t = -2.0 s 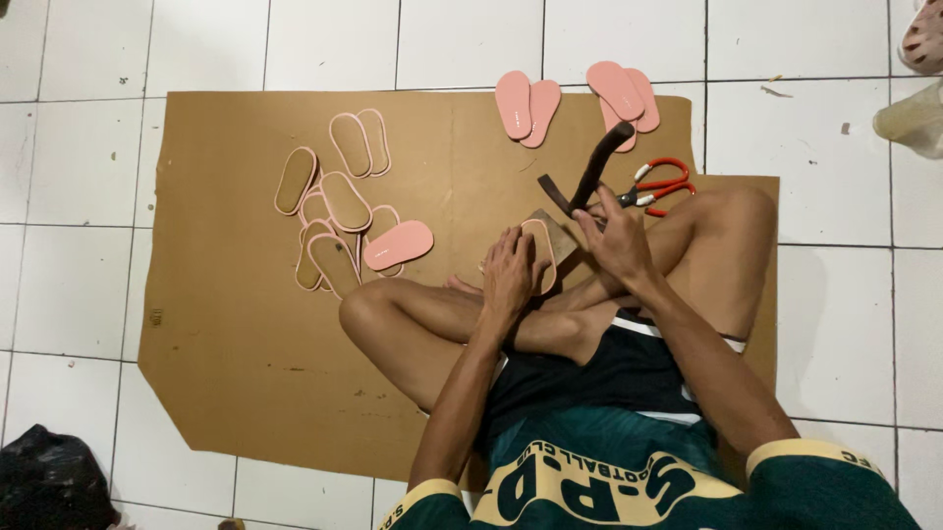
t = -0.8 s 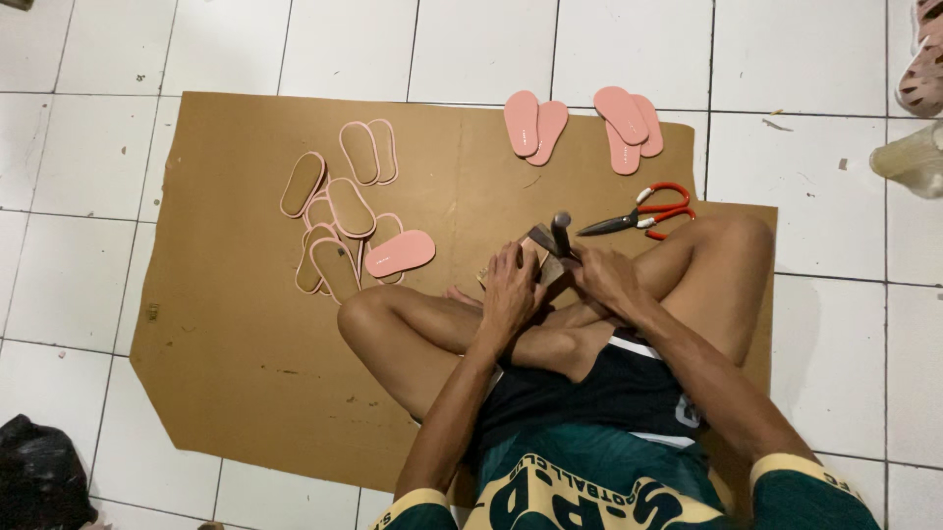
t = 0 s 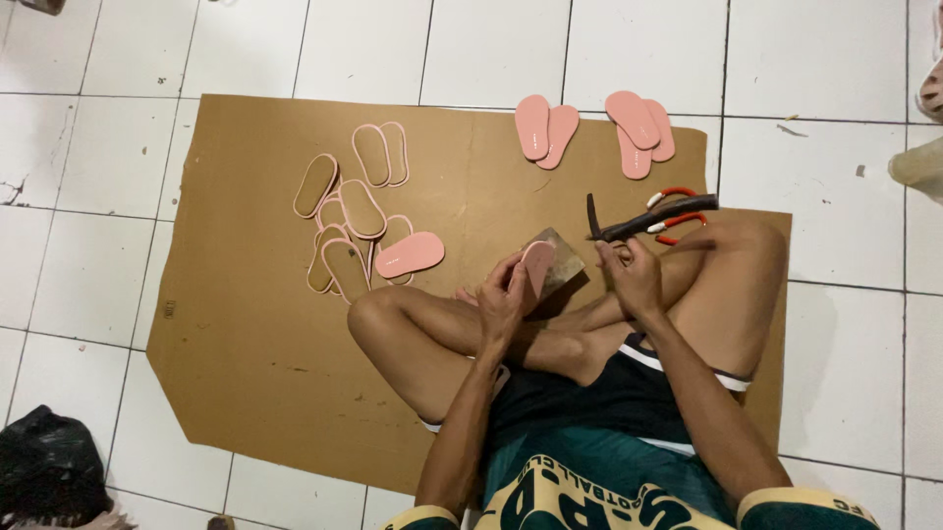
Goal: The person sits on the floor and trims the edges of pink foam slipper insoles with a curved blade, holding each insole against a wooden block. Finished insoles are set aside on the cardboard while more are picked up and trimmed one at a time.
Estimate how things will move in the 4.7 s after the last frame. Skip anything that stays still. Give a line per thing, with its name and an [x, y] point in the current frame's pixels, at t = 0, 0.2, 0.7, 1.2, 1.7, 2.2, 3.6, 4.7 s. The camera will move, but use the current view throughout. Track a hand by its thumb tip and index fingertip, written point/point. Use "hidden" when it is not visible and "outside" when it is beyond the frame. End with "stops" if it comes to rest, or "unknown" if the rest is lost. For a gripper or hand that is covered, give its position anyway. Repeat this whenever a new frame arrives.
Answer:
dark-handled curved blade tool: [642, 222] [642, 246] [652, 242] [639, 245] [646, 243] [694, 243] [677, 202] [654, 252]
pink foam insole with tan backing: [536, 272] [537, 281] [534, 299] [533, 314] [536, 309] [533, 305] [526, 270] [534, 267]
left hand: [522, 267]/[524, 256] [516, 271]/[522, 256] [533, 294]/[528, 282] [541, 323]/[536, 307] [546, 318]/[544, 303] [529, 303]/[528, 290] [531, 260]/[521, 246] [531, 268]/[530, 256]
right hand: [598, 245]/[601, 246] [585, 257]/[590, 251] [588, 290]/[604, 281] [598, 323]/[621, 306] [602, 320]/[621, 302] [619, 307]/[634, 285] [600, 229]/[615, 218] [594, 276]/[612, 274]

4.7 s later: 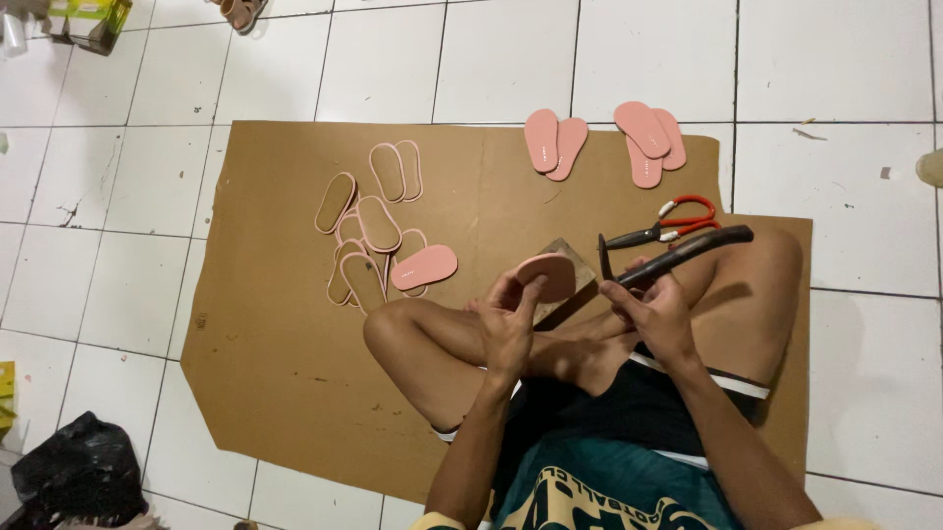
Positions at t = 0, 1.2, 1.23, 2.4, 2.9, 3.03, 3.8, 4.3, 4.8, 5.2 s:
dark-handled curved blade tool: [666, 261] [642, 279] [641, 279] [583, 259] [584, 240] [582, 253] [579, 256] [588, 235] [604, 231] [570, 242]
left hand: [541, 278]/[539, 266] [549, 279]/[526, 264] [550, 280]/[526, 267] [559, 282]/[535, 263] [558, 280]/[546, 257] [560, 283]/[551, 259] [555, 289]/[559, 261] stops
right hand: [605, 286]/[623, 283] [608, 300]/[620, 282] [608, 301]/[619, 283] [587, 268]/[594, 269] [592, 261]/[591, 249] [592, 264]/[592, 253] [593, 263]/[592, 250] [587, 263]/[597, 243] [588, 253]/[603, 249] [578, 255]/[586, 243]

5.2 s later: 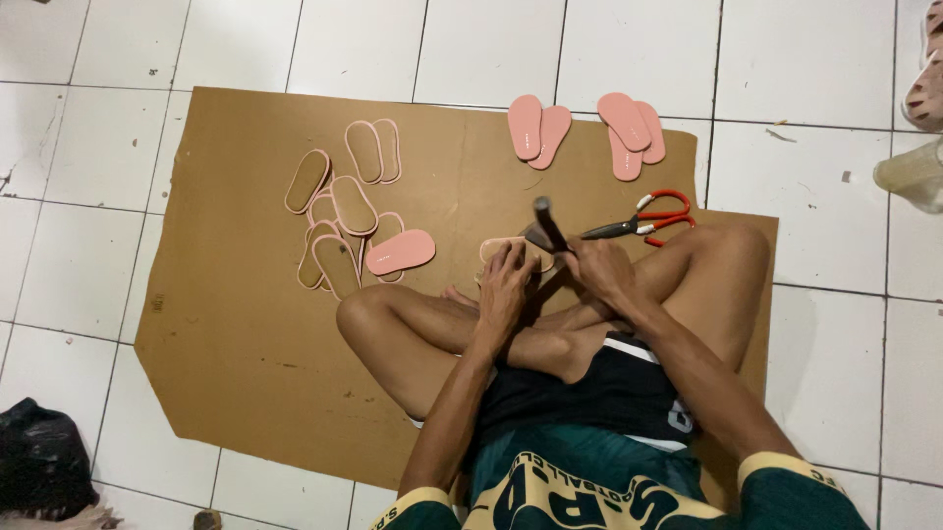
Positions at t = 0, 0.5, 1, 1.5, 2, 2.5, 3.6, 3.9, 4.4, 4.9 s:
dark-handled curved blade tool: [550, 231] [582, 232] [566, 224] [583, 220] [601, 235] [626, 238] [651, 196] [670, 191] [663, 104] [733, 154]
pink foam insole with tan backing: [516, 255] [516, 253] [540, 267] [540, 264] [542, 267] [549, 273] [614, 101] [614, 101] [614, 106] [642, 148]
left hand: [532, 274]/[536, 255] [509, 257]/[475, 245] [535, 261]/[507, 240] [533, 258]/[511, 239] [552, 315]/[545, 295] [520, 283]/[513, 260] [407, 247]/[396, 234] [423, 252]/[408, 240] [426, 275]/[408, 264] [421, 245]/[412, 241]
right hand: [556, 245]/[565, 233] [567, 251]/[579, 258] [558, 251]/[565, 232] [558, 241]/[569, 231] [550, 268]/[580, 270] [567, 276]/[602, 279] [612, 198]/[616, 208] [601, 204]/[625, 220] [594, 116]/[631, 118] [659, 146]/[675, 151]

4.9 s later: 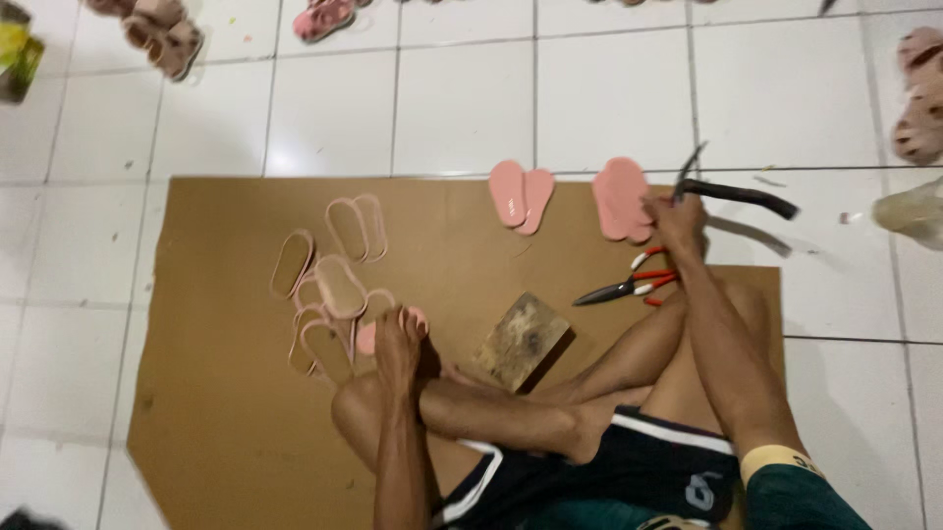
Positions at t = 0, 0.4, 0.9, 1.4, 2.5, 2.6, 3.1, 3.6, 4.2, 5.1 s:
dark-handled curved blade tool: [719, 191] [684, 224] [663, 243] [595, 260] [590, 292] [586, 295] [640, 288] [630, 277] [620, 258] [526, 242]
pink foam insole with tan backing: [392, 331] [387, 322] [399, 322] [393, 311] [511, 338] [509, 337] [519, 324] [514, 300] [534, 308] [540, 314]
tan-backed insole with pink rim: [379, 305] [379, 305] [379, 305] [361, 326] [383, 324] stops
left hand: [412, 306]/[403, 302] [358, 318]/[345, 303] [396, 323]/[375, 313] [398, 288]/[388, 292] [497, 364]/[487, 340] [496, 364]/[486, 340] [495, 327]/[489, 313] [508, 293]/[503, 292] [529, 295]/[530, 292] [531, 304]/[530, 301]
right hand: [643, 188]/[660, 190] [617, 212]/[623, 228] [600, 239]/[610, 256] [549, 280]/[563, 294] [548, 319]/[566, 325] [545, 327]/[566, 328] [611, 291]/[588, 298] [584, 290]/[589, 301] [585, 279]/[604, 271] [550, 289]/[556, 269]

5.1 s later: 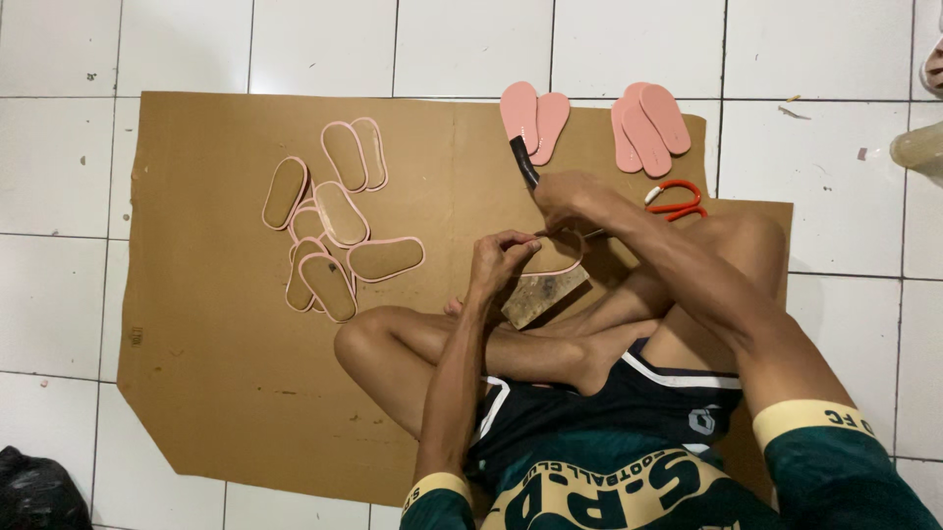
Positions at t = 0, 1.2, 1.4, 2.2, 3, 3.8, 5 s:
dark-handled curved blade tool: [530, 180] [559, 213] [588, 186] [567, 188] [568, 214] [563, 195] [553, 190]
right hand: [553, 230]/[560, 209] [557, 254]/[584, 200] [573, 230]/[614, 168] [558, 235]/[592, 175] [563, 255]/[590, 193] [556, 236]/[582, 174] [557, 233]/[566, 166]

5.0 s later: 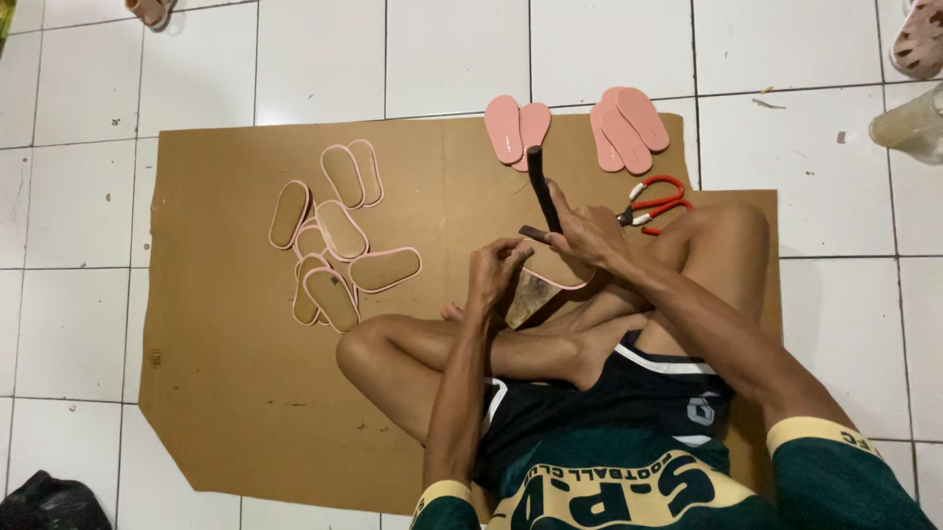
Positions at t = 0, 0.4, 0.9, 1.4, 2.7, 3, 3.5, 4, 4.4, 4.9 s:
pink foam insole with tan backing: [554, 265] [555, 274] [554, 276] [551, 275] [545, 277] [545, 281] [540, 279] [534, 281] stops

